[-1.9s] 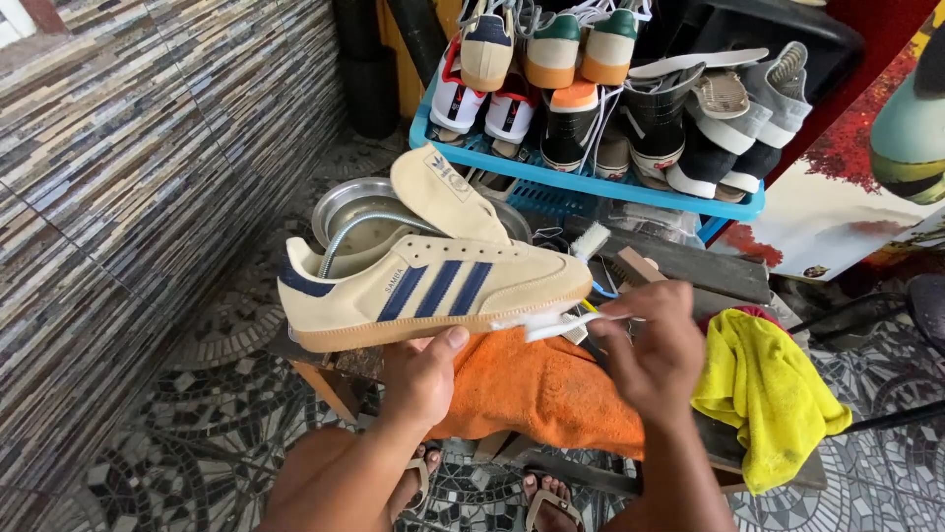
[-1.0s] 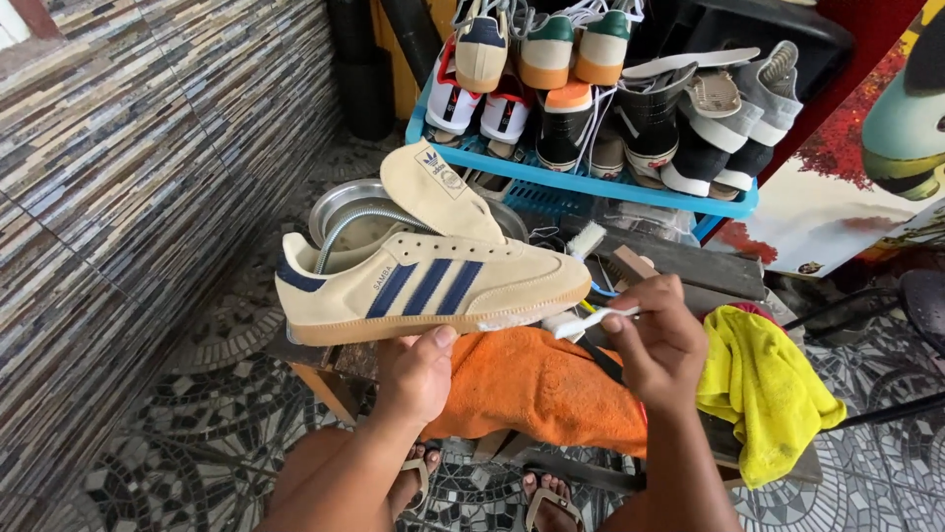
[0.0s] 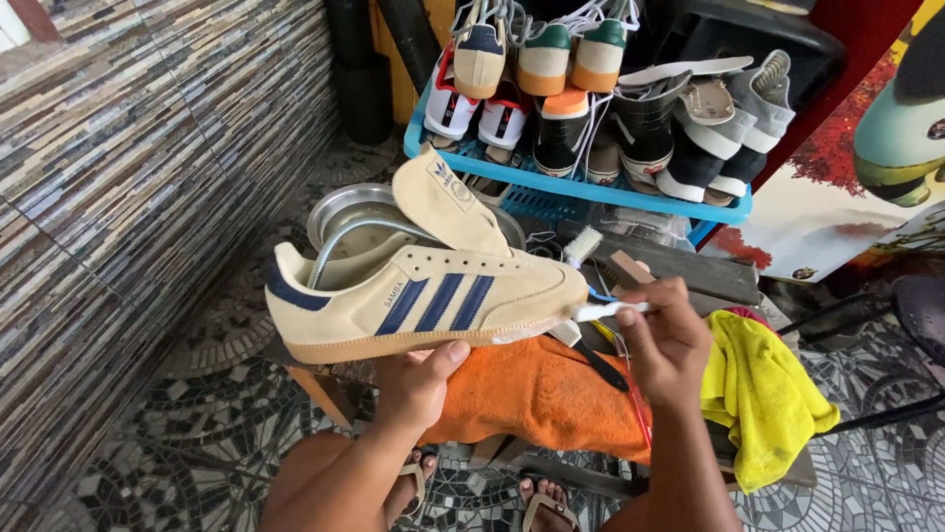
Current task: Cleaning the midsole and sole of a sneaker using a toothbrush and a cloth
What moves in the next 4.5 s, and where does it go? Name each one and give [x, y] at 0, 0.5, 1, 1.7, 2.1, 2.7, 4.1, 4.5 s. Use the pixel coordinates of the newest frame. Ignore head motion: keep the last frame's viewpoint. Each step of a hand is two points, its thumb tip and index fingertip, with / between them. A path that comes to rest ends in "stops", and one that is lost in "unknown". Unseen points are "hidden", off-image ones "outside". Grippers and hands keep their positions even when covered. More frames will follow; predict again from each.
white toothbrush: [613, 309] [598, 318] [617, 308] [610, 311] [620, 303] [610, 308] [571, 321] [550, 326]
right hand: [619, 311]/[617, 303] [607, 320]/[610, 306] [627, 309]/[630, 301] [619, 312]/[617, 306] [630, 303]/[624, 298] [619, 308]/[615, 300] [587, 322]/[587, 318] [566, 330]/[567, 321]

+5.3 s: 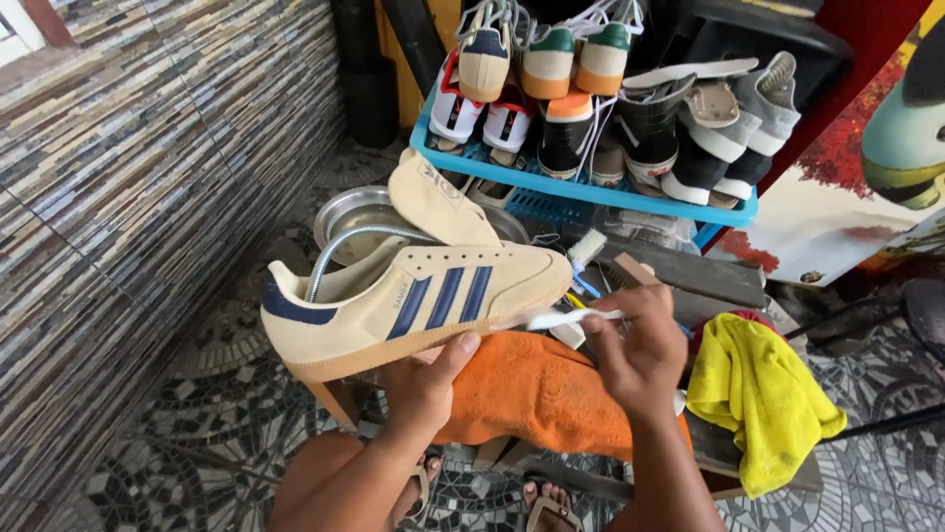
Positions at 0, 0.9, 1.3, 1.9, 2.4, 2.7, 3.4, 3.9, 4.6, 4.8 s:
white toothbrush: [576, 316] [596, 299] [600, 295] [600, 297] [593, 298] [591, 299] [589, 300] [583, 308] [580, 308] [616, 272]
left hand: [468, 333]/[448, 284] [455, 332]/[431, 283] [455, 333]/[420, 271] [449, 334]/[411, 272] [451, 335]/[415, 274] [452, 336]/[423, 278] [456, 337]/[430, 280] [456, 334]/[427, 276] [456, 332]/[421, 266] [467, 324]/[415, 262]
right hand: [590, 319]/[593, 315] [606, 302]/[607, 299] [607, 301]/[605, 299] [607, 302]/[605, 296] [602, 306]/[597, 299] [604, 304]/[599, 301] [603, 305]/[597, 302] [591, 312]/[589, 313] [588, 313]/[588, 313] [631, 289]/[628, 293]

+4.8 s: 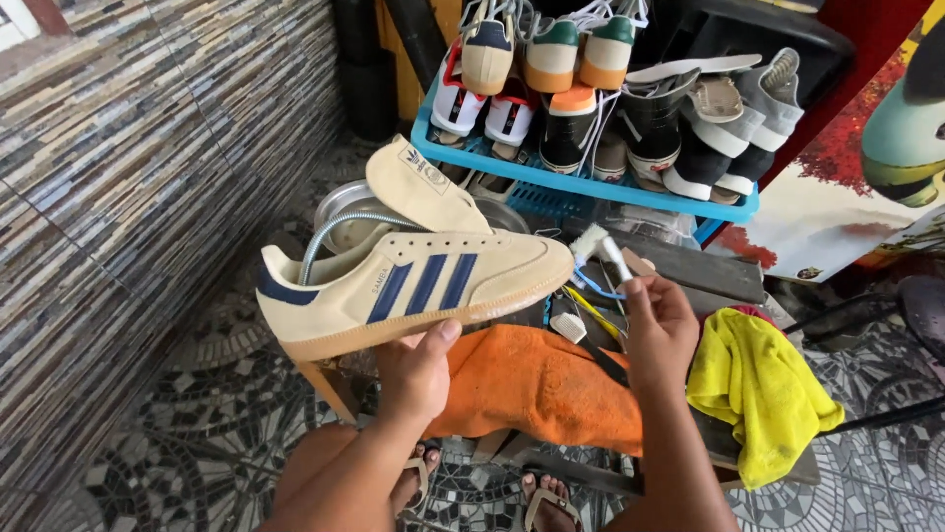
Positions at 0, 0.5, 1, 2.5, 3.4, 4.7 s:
cream sneaker with navy stripes: [413, 287] [462, 272] [495, 280] [481, 293] [488, 295] [486, 287]
white toothbrush: [620, 266] [540, 337] [551, 352] stops
yellow cloth: [759, 390] [759, 390] [759, 390] [573, 343] [610, 358] [616, 346]
left hand: [470, 317]/[418, 254] [510, 310]/[491, 262] [534, 314]/[509, 256] [522, 326]/[503, 283] [520, 331]/[502, 276] [496, 327]/[493, 282]
right hand: [632, 284]/[630, 287] [558, 348]/[553, 339] [613, 351]/[625, 348] [584, 346]/[572, 338] [665, 316]/[662, 297] [661, 335]/[661, 316]

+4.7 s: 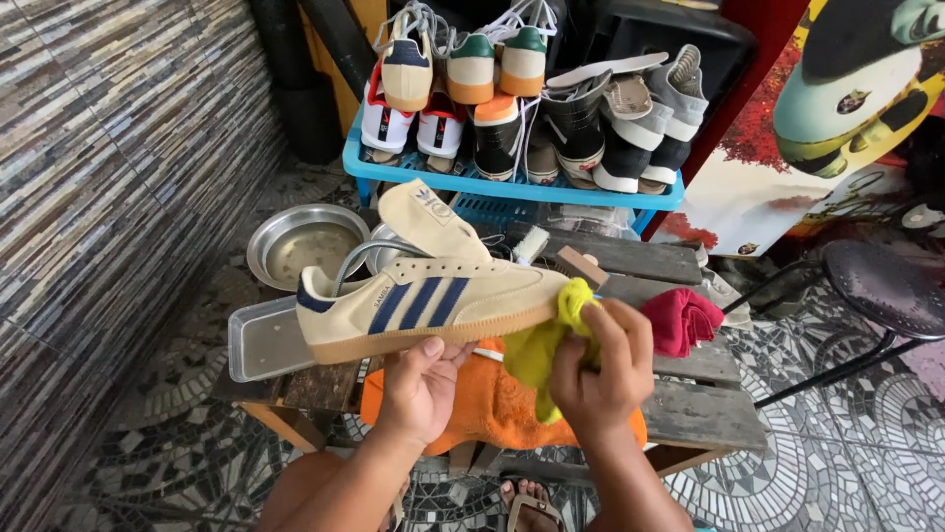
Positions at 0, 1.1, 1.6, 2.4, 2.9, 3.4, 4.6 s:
cream sneaker with navy stripes: [422, 303] [417, 290] [422, 309] [479, 290] [463, 294] [459, 295] [322, 271]
yellow cloth: [546, 346] [721, 365] [674, 365] stops
left hand: [436, 342]/[430, 296] [422, 325]/[430, 334] [456, 346]/[436, 292] [398, 353]/[418, 276] [367, 359]/[417, 288] [343, 381]/[411, 309] [251, 394]/[260, 278]
right hand: [591, 329]/[587, 311] [648, 332]/[632, 299] [526, 353]/[506, 300] [594, 305]/[552, 278] [577, 306]/[536, 277] [576, 301]/[533, 280] [500, 371]/[506, 353]

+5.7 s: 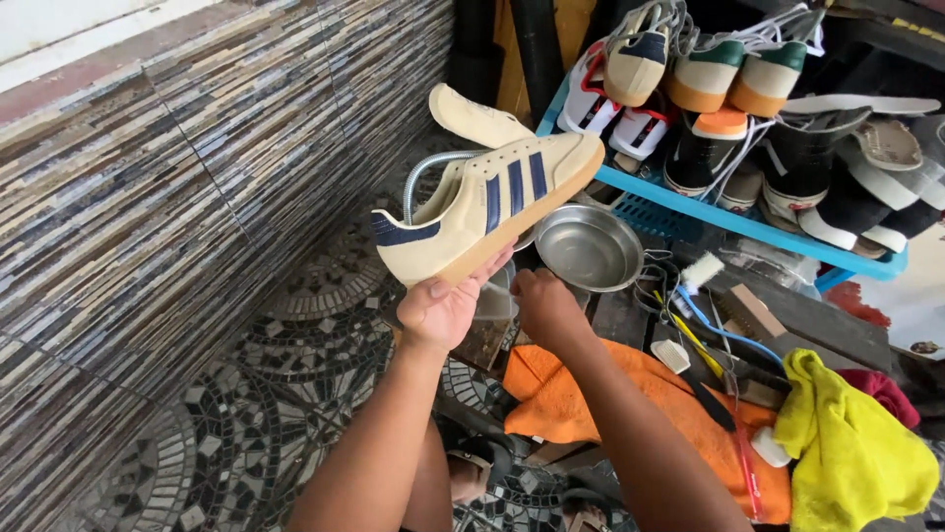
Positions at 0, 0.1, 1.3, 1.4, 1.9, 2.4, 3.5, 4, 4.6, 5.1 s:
cream sneaker with navy stripes: [490, 202] [481, 204] [456, 201] [456, 203] [444, 197] [450, 199] [431, 192] [422, 192] stops
white toothbrush: hidden hidden [520, 270] [513, 286] [528, 263] [510, 297] [512, 244] [507, 231] [501, 216] [519, 188]
left hand: [445, 288]/[439, 204] [434, 287]/[429, 206] [412, 295]/[427, 214] [415, 299]/[427, 215] [401, 292]/[421, 211] [403, 294]/[424, 214] [405, 283]/[412, 207] [397, 280]/[402, 204] stops
right hand: [522, 296]/[522, 294] [516, 297]/[518, 294] [538, 311]/[538, 319] [528, 313]/[535, 330] [545, 298]/[535, 321] [527, 312]/[530, 350] [522, 266]/[529, 276] [514, 243]/[518, 246] [510, 246]/[521, 255] [522, 212]/[516, 241]

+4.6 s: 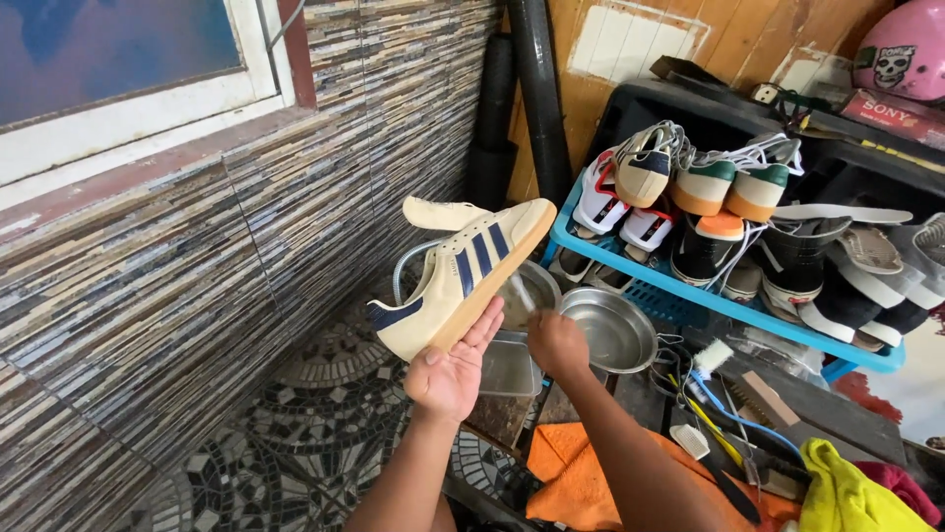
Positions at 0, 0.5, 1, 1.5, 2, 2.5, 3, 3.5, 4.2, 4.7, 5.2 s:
cream sneaker with navy stripes: [464, 273] [465, 273] [463, 274] [471, 276] [505, 285] [598, 324] [632, 350] stops
white toothbrush: [526, 297] [547, 275] [526, 291] [527, 292] [616, 308] [656, 398] [677, 396] [689, 396] [685, 397] [709, 394] [711, 394]
left hand: [438, 356]/[448, 285] [439, 359]/[449, 286] [434, 358]/[447, 287] [440, 360]/[455, 287] [470, 366]/[482, 293] [565, 397]/[598, 362] [585, 418]/[595, 351] [590, 420]/[594, 348] [586, 428]/[596, 362] [582, 425]/[589, 349] [589, 428]/[595, 358]
right hand: [530, 325]/[540, 333] [547, 295]/[538, 320] [523, 312]/[521, 337] [529, 307]/[514, 331] [634, 346]/[609, 336] [690, 410]/[680, 390] [688, 402]/[691, 395] [698, 402]/[699, 395] [695, 402]/[692, 398] [718, 399]/[718, 393] [725, 400]/[727, 397]

